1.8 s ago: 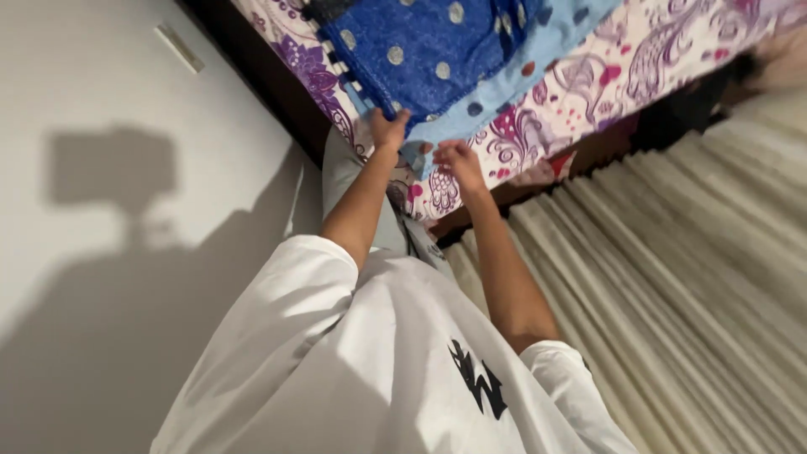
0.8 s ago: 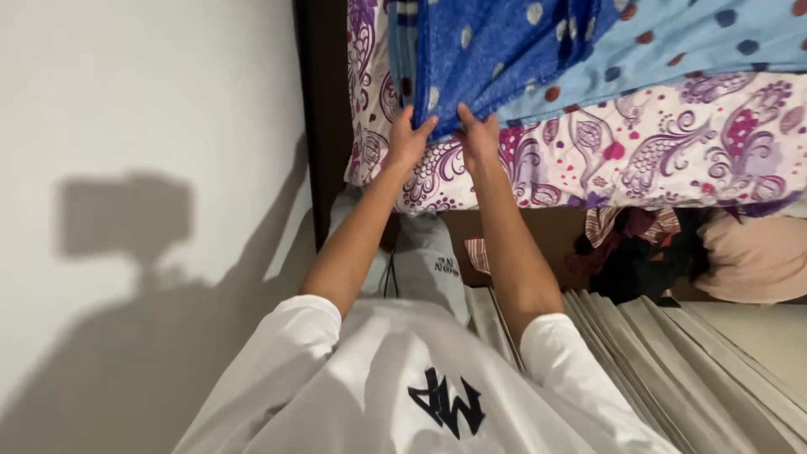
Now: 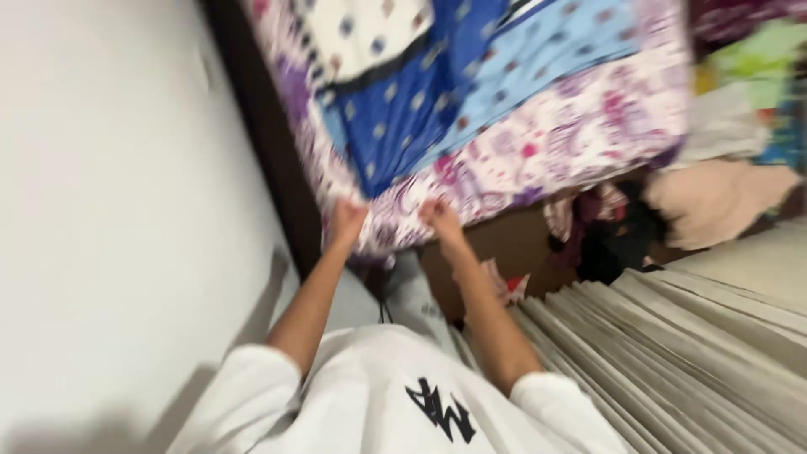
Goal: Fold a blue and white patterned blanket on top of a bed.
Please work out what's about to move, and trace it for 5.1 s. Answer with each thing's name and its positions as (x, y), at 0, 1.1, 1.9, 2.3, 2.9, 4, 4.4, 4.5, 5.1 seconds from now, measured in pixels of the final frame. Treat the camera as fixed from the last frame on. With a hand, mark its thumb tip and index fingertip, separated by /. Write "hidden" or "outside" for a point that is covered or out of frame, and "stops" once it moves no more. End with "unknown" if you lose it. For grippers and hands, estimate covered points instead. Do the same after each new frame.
blue and white patterned blanket: (441, 57) (441, 57) (441, 57) (441, 57) (520, 27) (485, 47) (475, 52) (478, 41) (496, 41)
left hand: (372, 208)/(357, 209) (556, 191)/(551, 187) (611, 84)/(602, 78) (608, 88)/(607, 68) (613, 81)/(611, 68) unknown
right hand: (424, 209)/(426, 204) (600, 227)/(597, 222) (660, 97)/(655, 98) (610, 78)/(606, 83) (649, 61)/(639, 67) (558, 70)/(552, 69) (553, 54)/(547, 56) (561, 31)/(553, 33) (577, 65)/(574, 60)

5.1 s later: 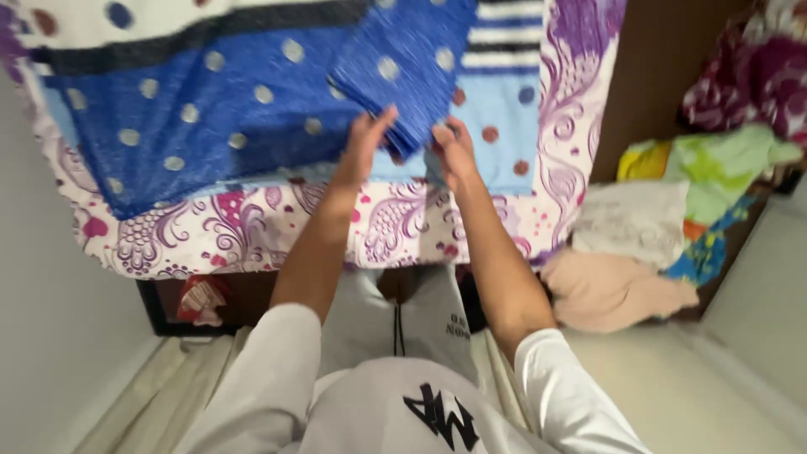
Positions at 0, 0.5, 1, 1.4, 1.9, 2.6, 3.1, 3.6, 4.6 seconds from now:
blue and white patterned blanket: (284, 76) (315, 85) (343, 109) (335, 105) (321, 119) outside stops
left hand: (394, 115)/(393, 116) (466, 172)/(459, 170) (465, 190)/(473, 177) (433, 174)/(440, 163) (386, 174)/(389, 168) (405, 298)/(402, 280) (476, 299)/(479, 286) (528, 367)/(553, 366) (697, 331)/(705, 323)
right hand: (438, 127)/(443, 116) (522, 129)/(505, 121) (509, 163)/(512, 157) (515, 170)/(520, 168) (521, 173)/(530, 167) (508, 241)/(505, 229) (538, 298)/(538, 287) (583, 412)/(581, 407) (749, 369)/(749, 358)

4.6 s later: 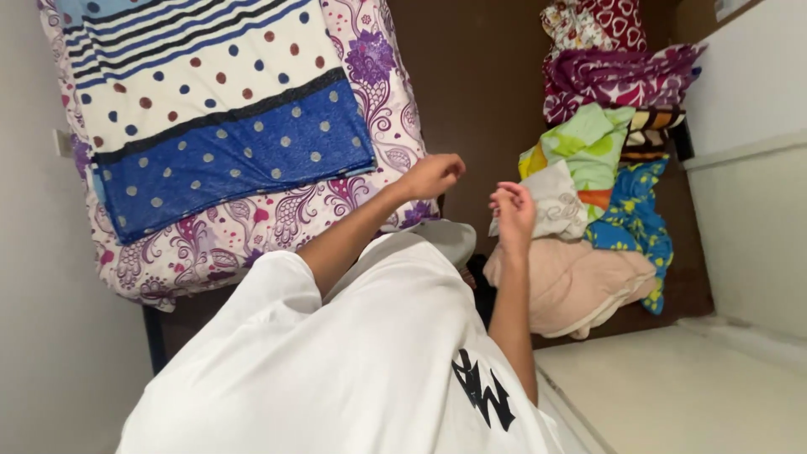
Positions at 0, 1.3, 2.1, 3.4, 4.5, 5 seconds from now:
blue and white patterned blanket: (214, 101) (214, 101) (214, 101) outside outside outside
left hand: (453, 178)/(461, 173) outside outside outside outside outside
right hand: (501, 192)/(501, 186) outside outside outside outside outside

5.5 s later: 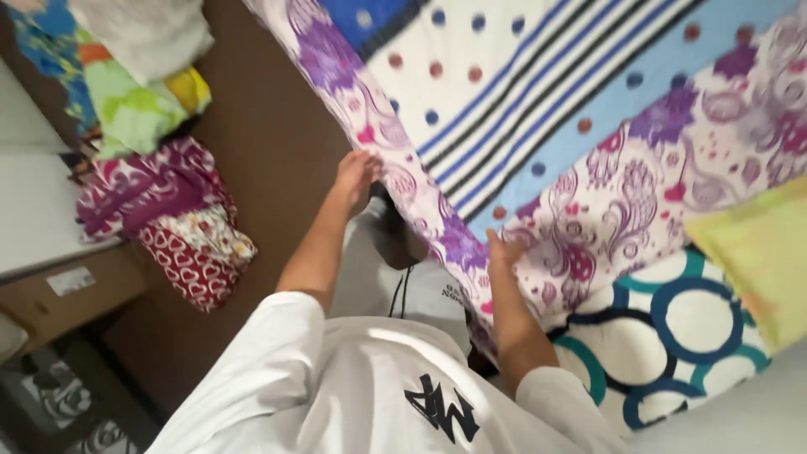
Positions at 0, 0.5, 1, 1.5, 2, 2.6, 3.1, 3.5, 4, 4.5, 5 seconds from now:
blue and white patterned blanket: (517, 76) outside outside outside outside (388, 7) (383, 25) (382, 33) outside outside outside
left hand: (370, 149)/(372, 151) outside outside outside outside outside outside outside outside outside outside
right hand: (490, 226)/(513, 231) (336, 40)/(345, 34) outside outside outside (401, 156)/(392, 150) (448, 179)/(453, 176) (417, 168)/(417, 161) (367, 49)/(369, 47) (325, 70)/(336, 81) (289, 91)/(311, 99)

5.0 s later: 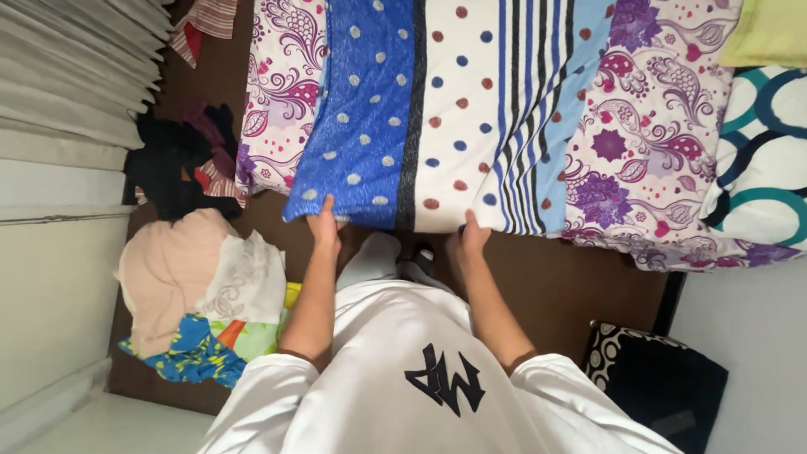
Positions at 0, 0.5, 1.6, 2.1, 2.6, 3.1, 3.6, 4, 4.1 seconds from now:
blue and white patterned blanket: (448, 107) (441, 42) (444, 158) (415, 183) (425, 119) (452, 44) (454, 70) (456, 56) (456, 56)
left hand: (329, 195)/(318, 192) (330, 107)/(324, 104) (329, 231)/(320, 217) (310, 271)/(298, 255) (299, 161)/(288, 150) (319, 22)/(326, 31) unknown
right hand: (468, 210)/(476, 204) (487, 122)/(496, 119) (483, 248)/(496, 235) (467, 298)/(477, 286) (506, 182)/(514, 176) (506, 35)/(507, 40) (488, 2)/(489, 6) (473, 45)/(487, 28) (482, 62)/(496, 48)

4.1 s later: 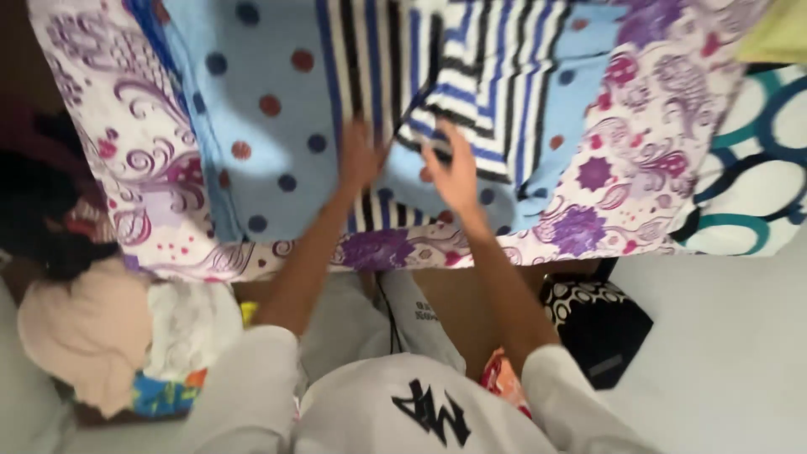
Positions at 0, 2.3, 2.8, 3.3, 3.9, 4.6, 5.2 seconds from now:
blue and white patterned blanket: (385, 113) (568, 176) (575, 130) (456, 145) (441, 181) (486, 228) (548, 366)
left hand: (371, 132)/(357, 117) (618, 103)/(597, 90) (599, 107)/(578, 91) (577, 34)/(567, 38) (572, 226)/(550, 193) (569, 278)/(571, 256) (555, 392)/(558, 392)
right hand: (423, 150)/(440, 124) (580, 196)/(577, 191) unknown

